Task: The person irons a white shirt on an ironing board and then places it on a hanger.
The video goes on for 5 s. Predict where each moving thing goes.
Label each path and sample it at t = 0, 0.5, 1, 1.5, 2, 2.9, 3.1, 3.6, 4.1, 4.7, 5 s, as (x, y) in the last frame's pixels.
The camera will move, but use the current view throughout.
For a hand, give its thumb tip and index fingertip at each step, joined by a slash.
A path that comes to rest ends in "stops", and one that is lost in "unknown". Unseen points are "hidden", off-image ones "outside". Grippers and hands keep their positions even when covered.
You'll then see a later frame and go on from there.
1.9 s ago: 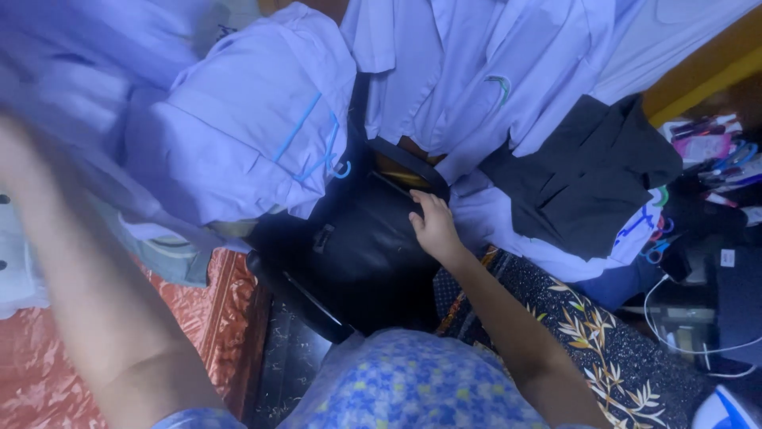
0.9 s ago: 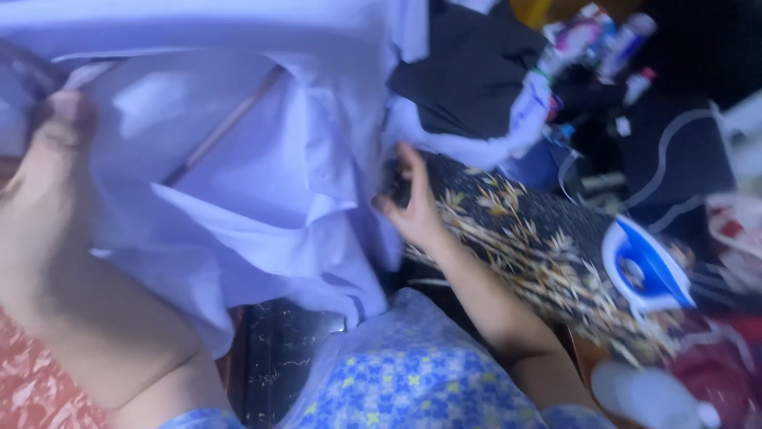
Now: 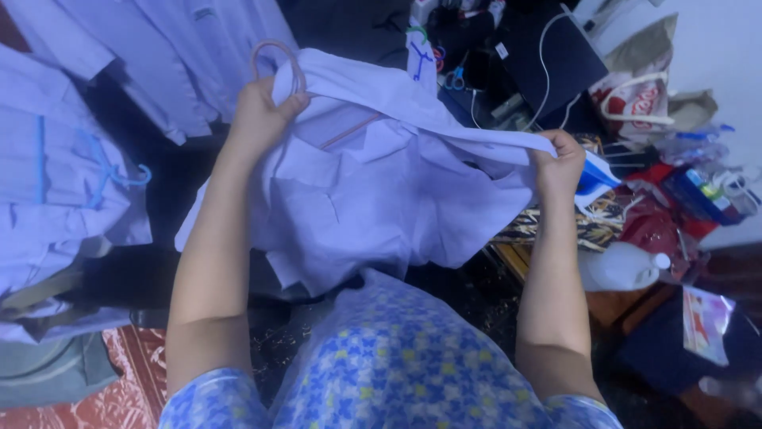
white shirt: (363, 179) (405, 190) (407, 189) (401, 196) (385, 200) (387, 191) (383, 190) (390, 195) (392, 197) (404, 194) (398, 193)
pink plastic hanger: (307, 107) (377, 115) (389, 128) (389, 139) (416, 143) (416, 143) (416, 143) (404, 143) (426, 152) (409, 60) (370, 2)
left hand: (306, 99)/(300, 90) (376, 126)/(372, 115) (384, 130)/(379, 133) (376, 141)/(365, 139) (429, 176)/(424, 180) (441, 185)/(433, 178) (425, 185)/(417, 179) (346, 189)/(336, 193) (307, 206)/(309, 201) (345, 217)/(338, 214) (355, 227)/(354, 223)
right hand: (530, 142)/(532, 143) (523, 178)/(530, 158) (428, 172)/(443, 147) (443, 173)/(437, 173) (443, 186)/(433, 188) (437, 196)/(438, 197) (440, 189)/(439, 191) (421, 172)/(421, 155) (464, 155)/(463, 159) (438, 112)/(438, 114) (390, 62)/(387, 63)

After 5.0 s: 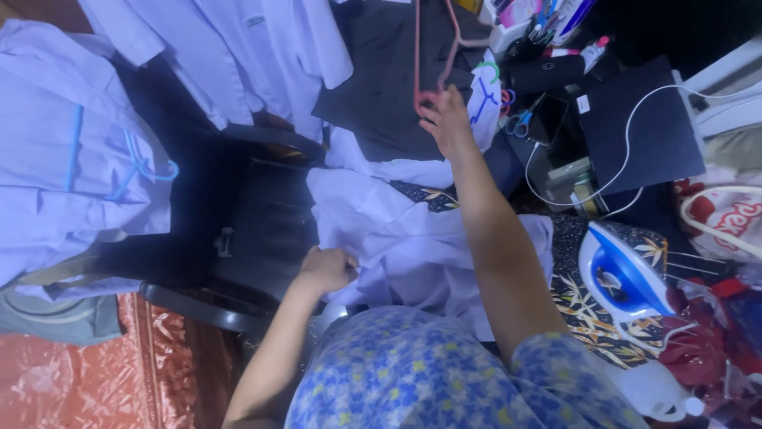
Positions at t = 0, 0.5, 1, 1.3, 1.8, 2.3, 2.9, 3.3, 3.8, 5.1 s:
white shirt: (411, 250) (415, 248) (418, 262) (411, 259) (414, 125) (415, 96) (390, 130) (398, 113) (444, 158) (429, 180)
pink plastic hanger: (438, 36) (426, 53) (426, 53) (426, 53) hidden hidden hidden hidden hidden hidden
left hand: (355, 276)/(355, 268) (350, 279)/(349, 280) (342, 254)/(348, 250) (320, 290)/(325, 290) (286, 79)/(308, 21) (327, 207)/(340, 180) (291, 261)/(297, 234) (288, 168)/(294, 136) (333, 200)/(339, 172) (313, 221)/(307, 210)
right hand: (448, 94)/(444, 92) (418, 254)/(424, 241) (446, 287)/(478, 259) (455, 277)/(451, 266) (572, 58)/(552, 50) (464, 182)/(451, 184) (449, 167)/(425, 169) (552, 109)/(549, 94) (584, 226)/(583, 212) (554, 277)/(558, 277)

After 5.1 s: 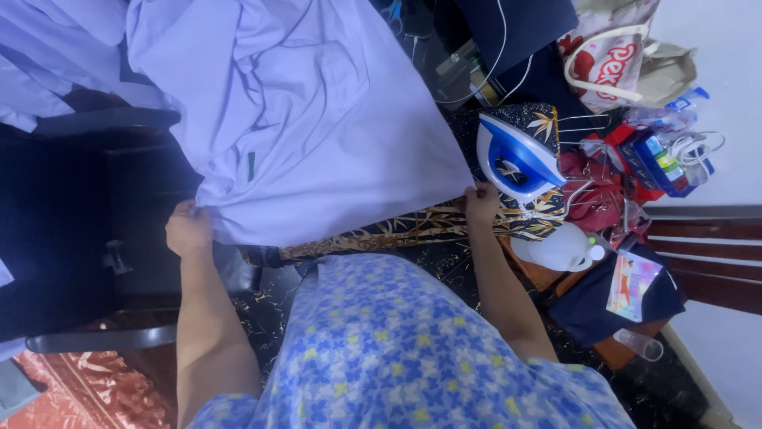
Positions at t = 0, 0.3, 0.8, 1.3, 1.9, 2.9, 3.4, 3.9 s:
white shirt: (316, 125) (309, 128) (297, 138) (299, 145) (280, 144) (275, 144) (273, 144) (279, 141)
blue and white iron: (518, 160) (518, 160) (497, 154) (399, 200) (293, 236) (349, 217) (307, 245) (382, 209)
left hand: (205, 211)/(195, 201) (234, 235)/(201, 240) (254, 236)/(247, 238) (247, 248)/(238, 239) (253, 253)/(245, 248) (258, 252)/(257, 251) stops
right hand: (470, 186)/(474, 184) (478, 190)/(481, 171) (482, 175)/(492, 166) (425, 195)/(427, 180) (303, 196)/(314, 195) (363, 162)/(372, 171) (314, 223)/(320, 209) (395, 186)/(400, 174)

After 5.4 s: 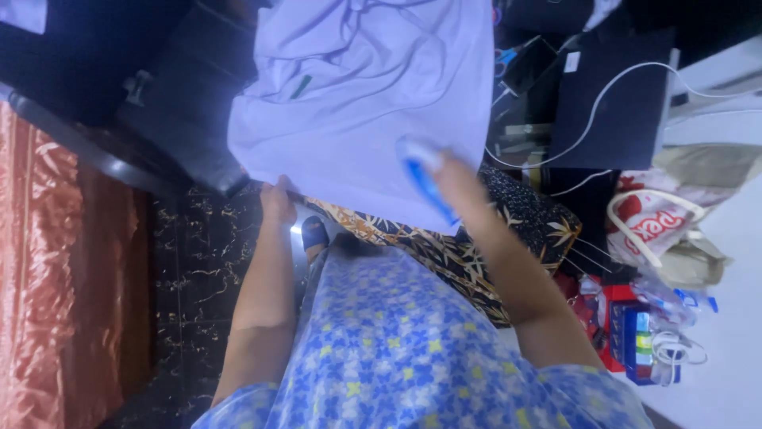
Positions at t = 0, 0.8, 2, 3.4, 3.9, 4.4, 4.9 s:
white shirt: (367, 101) (366, 103) (368, 103) (377, 115) (374, 113) (376, 115) (372, 109)
blue and white iron: (429, 179) (480, 183) (394, 173) (352, 205) (354, 204) (330, 193) (467, 157)
left hand: (286, 175)/(282, 174) (290, 174)/(284, 176) (291, 179)/(289, 179) (251, 176)/(241, 163) (246, 183)/(236, 170) (290, 191)/(267, 178) (299, 189)/(279, 183)
right hand: (423, 167)/(438, 159) (486, 174)/(504, 172) (382, 157)/(394, 149) (339, 211)/(350, 202) (347, 210)/(355, 197) (321, 197)/(332, 187) (464, 142)/(483, 136)

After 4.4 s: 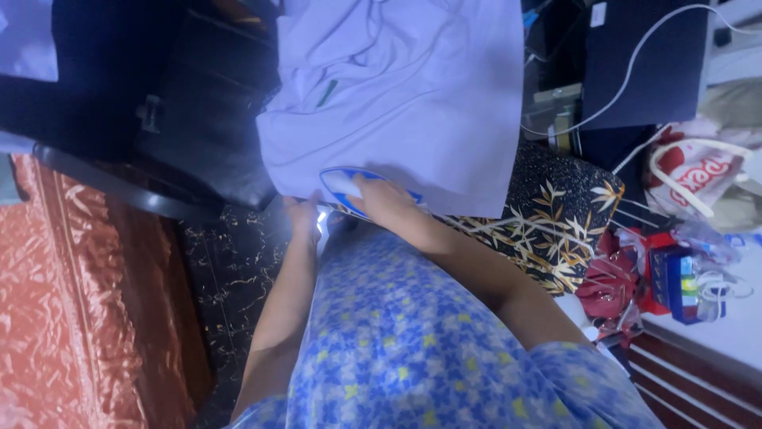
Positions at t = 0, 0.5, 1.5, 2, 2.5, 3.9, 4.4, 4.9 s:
white shirt: (395, 101) (389, 96) (385, 94) (384, 90) (389, 92) (372, 119) (367, 117) (375, 110)
blue and white iron: (363, 192) (499, 133) (498, 179) (535, 182) (492, 199) (457, 206) (467, 231) (619, 239)
left hand: (319, 193)/(294, 183) (326, 190)/(305, 186) (323, 191)/(296, 174) (323, 187)/(301, 178) (323, 189)/(294, 173) (311, 218)/(305, 219) (307, 213)/(298, 200) (292, 196)/(267, 184)
right hand: (355, 198)/(364, 185) (496, 118)/(514, 108) (497, 172)/(504, 162) (537, 170)/(551, 166) (491, 193)/(500, 181) (458, 193)/(478, 189) (470, 225)/(484, 224) (577, 230)/(594, 233)

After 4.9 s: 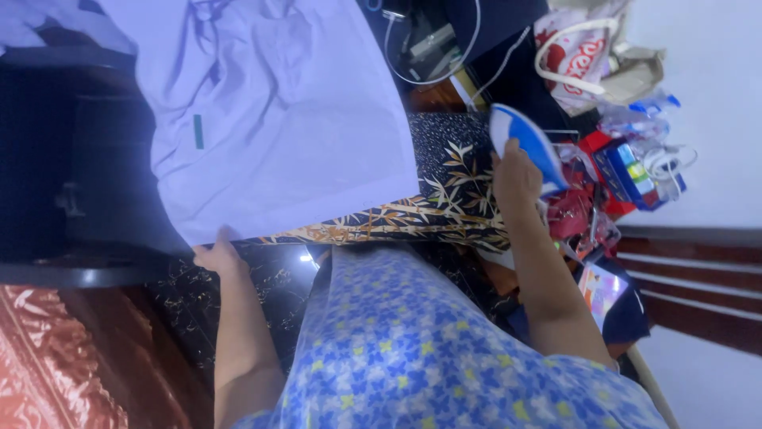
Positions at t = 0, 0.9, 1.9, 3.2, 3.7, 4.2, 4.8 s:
white shirt: (272, 119) (238, 93) (276, 66) (292, 107) (282, 110) (285, 100) (285, 100)
blue and white iron: (527, 149) (454, 145) (454, 145) (454, 145) (454, 145) (454, 145) (440, 135)
left hand: (225, 229)/(197, 227) (95, 203)/(114, 185) (123, 125)/(121, 124) (210, 161)/(200, 153) (157, 162)/(141, 154) (264, 177)/(266, 160) (275, 184)/(256, 153)
right hand: (490, 156)/(507, 153) (390, 144)/(399, 141) (513, 138)/(511, 133) (420, 171)/(431, 163) (424, 180)/(434, 173) (437, 192)/(438, 179) (432, 149)/(447, 139)

